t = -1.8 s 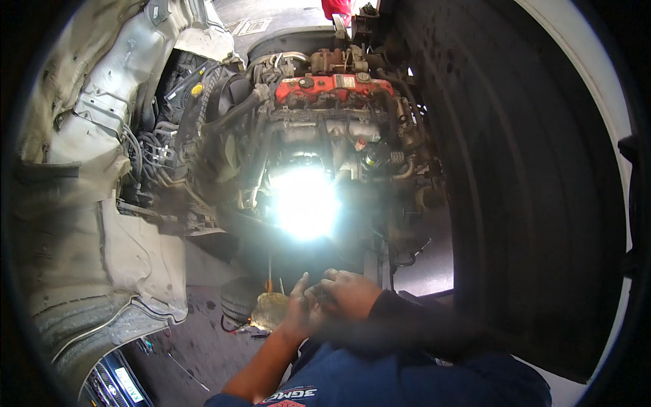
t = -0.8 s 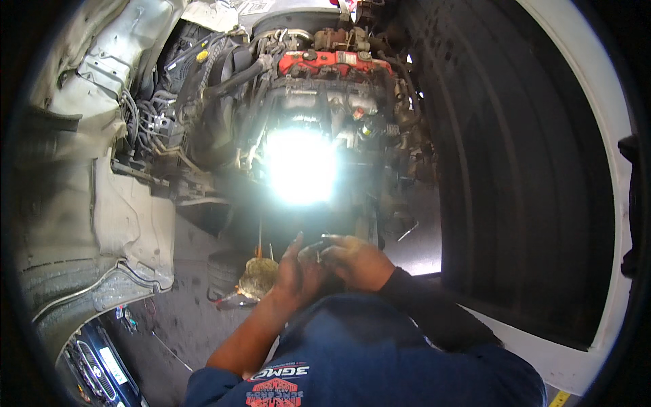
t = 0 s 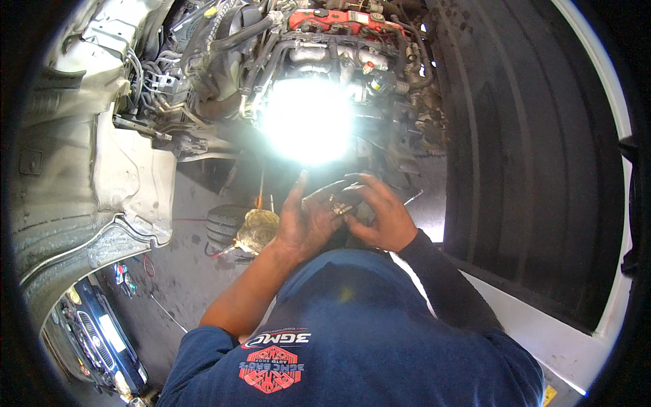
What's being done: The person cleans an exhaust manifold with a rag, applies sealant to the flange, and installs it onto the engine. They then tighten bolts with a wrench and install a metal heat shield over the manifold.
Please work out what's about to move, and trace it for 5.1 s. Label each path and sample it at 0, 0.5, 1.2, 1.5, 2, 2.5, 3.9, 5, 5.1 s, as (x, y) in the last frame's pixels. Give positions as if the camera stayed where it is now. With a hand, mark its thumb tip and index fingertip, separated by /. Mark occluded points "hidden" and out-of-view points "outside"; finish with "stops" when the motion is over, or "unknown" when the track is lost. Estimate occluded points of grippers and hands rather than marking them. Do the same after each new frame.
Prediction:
small metal bolt: (340, 211) (345, 213) (418, 137) (430, 108) hidden hidden hidden hidden hidden
left hand: (301, 171)/(348, 182) (306, 172)/(355, 187) (329, 175)/(330, 194) (324, 140)/(313, 136) (312, 135)/(306, 135) (312, 136)/(307, 137) (319, 141)/(314, 142) stops
right hand: (350, 219)/(350, 192) (354, 218)/(354, 206) (420, 142)/(419, 139) (430, 109)/(430, 109) (413, 105)/(415, 108) (412, 104)/(412, 106) (425, 104)/(423, 107) (422, 99)/(417, 102) (412, 88)/(407, 92)

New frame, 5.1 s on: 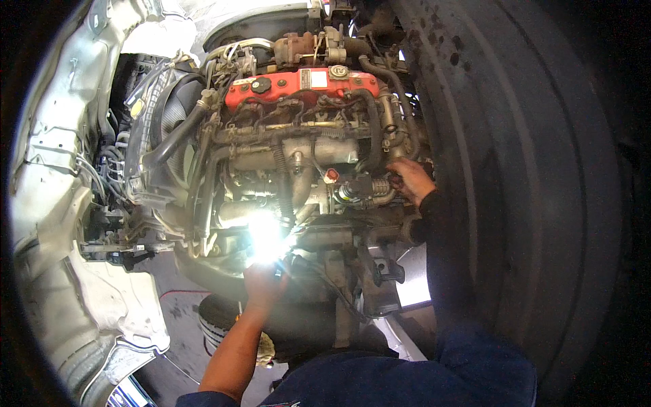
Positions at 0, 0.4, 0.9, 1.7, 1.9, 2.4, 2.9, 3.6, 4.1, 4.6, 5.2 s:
metal EGR valve with curved pipe: (373, 188) (370, 189) (382, 186) (445, 355) outside outside outside outside outside outside outside
bright LED work light: (267, 239) (265, 240) (265, 243) (268, 217) hidden hidden hidden hidden hidden hidden hidden
left hand: (284, 264)/(278, 266) (285, 262)/(280, 264) (288, 257)/(281, 261) (281, 232)/(267, 227) (270, 205)/(266, 192) (357, 347)/(362, 336) (375, 386)/(377, 374) (409, 404)/(406, 393) outside outside outside
right hand: (394, 164)/(389, 167) (367, 206)/(383, 176) (389, 199)/(391, 172) (436, 337)/(472, 304) outside outside outside outside outside outside outside

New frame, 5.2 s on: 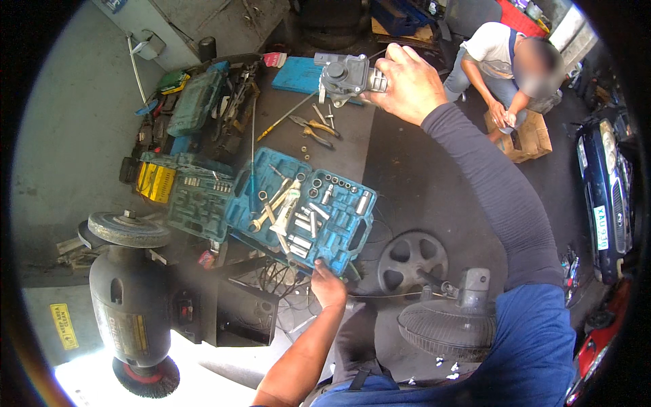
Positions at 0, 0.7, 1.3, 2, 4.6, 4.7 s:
metal EGR valve with curved pipe: (368, 79) (269, 89) (285, 104) (300, 123) hidden hidden
left hand: (317, 260)/(327, 265) (321, 332)/(332, 345) (324, 345)/(332, 344) (318, 348)/(327, 347) outside outside
right hand: (368, 93)/(383, 71) (275, 99)/(276, 81) (286, 122)/(292, 106) (333, 122)/(336, 114) unknown

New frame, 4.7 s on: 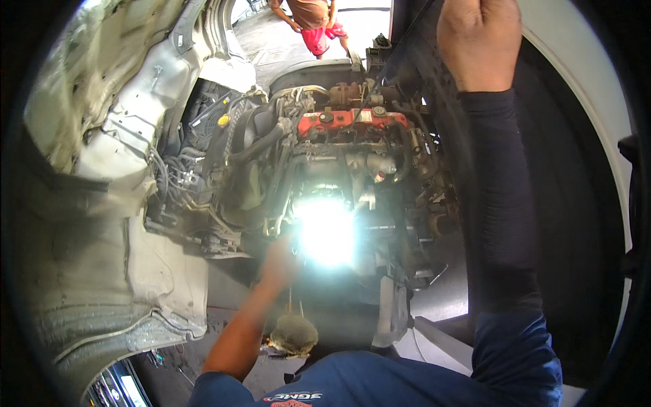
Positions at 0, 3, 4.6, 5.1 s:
oil dipstick with yellow handle: (412, 31) hidden (390, 114) (362, 118)
left hand: (308, 240)/(300, 240) (333, 130)/(334, 132) (324, 120)/(325, 116) (302, 134)/(300, 134)

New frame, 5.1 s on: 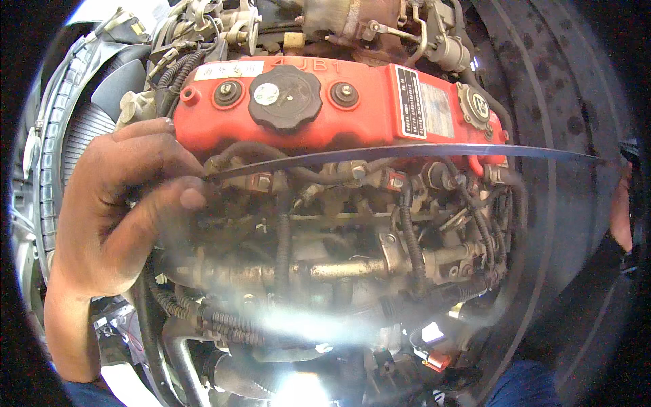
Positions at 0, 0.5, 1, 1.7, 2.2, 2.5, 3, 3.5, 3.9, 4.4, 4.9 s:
oil dipstick with yellow handle: (448, 150) (512, 165) (482, 155) (456, 147) (444, 149) (455, 153) (479, 138) hidden hidden hidden hidden
left hand: (180, 202)/(177, 184) (286, 242)/(275, 195) (332, 279)/(298, 257) (324, 287)/(321, 264) (335, 275)/(315, 257) (337, 269)/(310, 253) (351, 316)/(344, 258) (429, 292)/(362, 212) (445, 294)/(362, 186) (438, 279)/(358, 161) (431, 266)/(337, 159)

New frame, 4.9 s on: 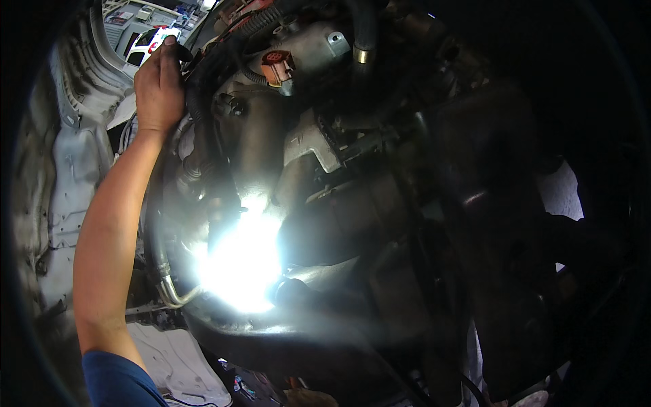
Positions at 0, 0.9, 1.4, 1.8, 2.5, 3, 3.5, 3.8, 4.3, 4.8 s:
left hand: (171, 42)/(182, 54) (233, 70)/(225, 66) (236, 77)/(221, 88) (243, 81)/(232, 83) (426, 403)/(419, 369) unknown

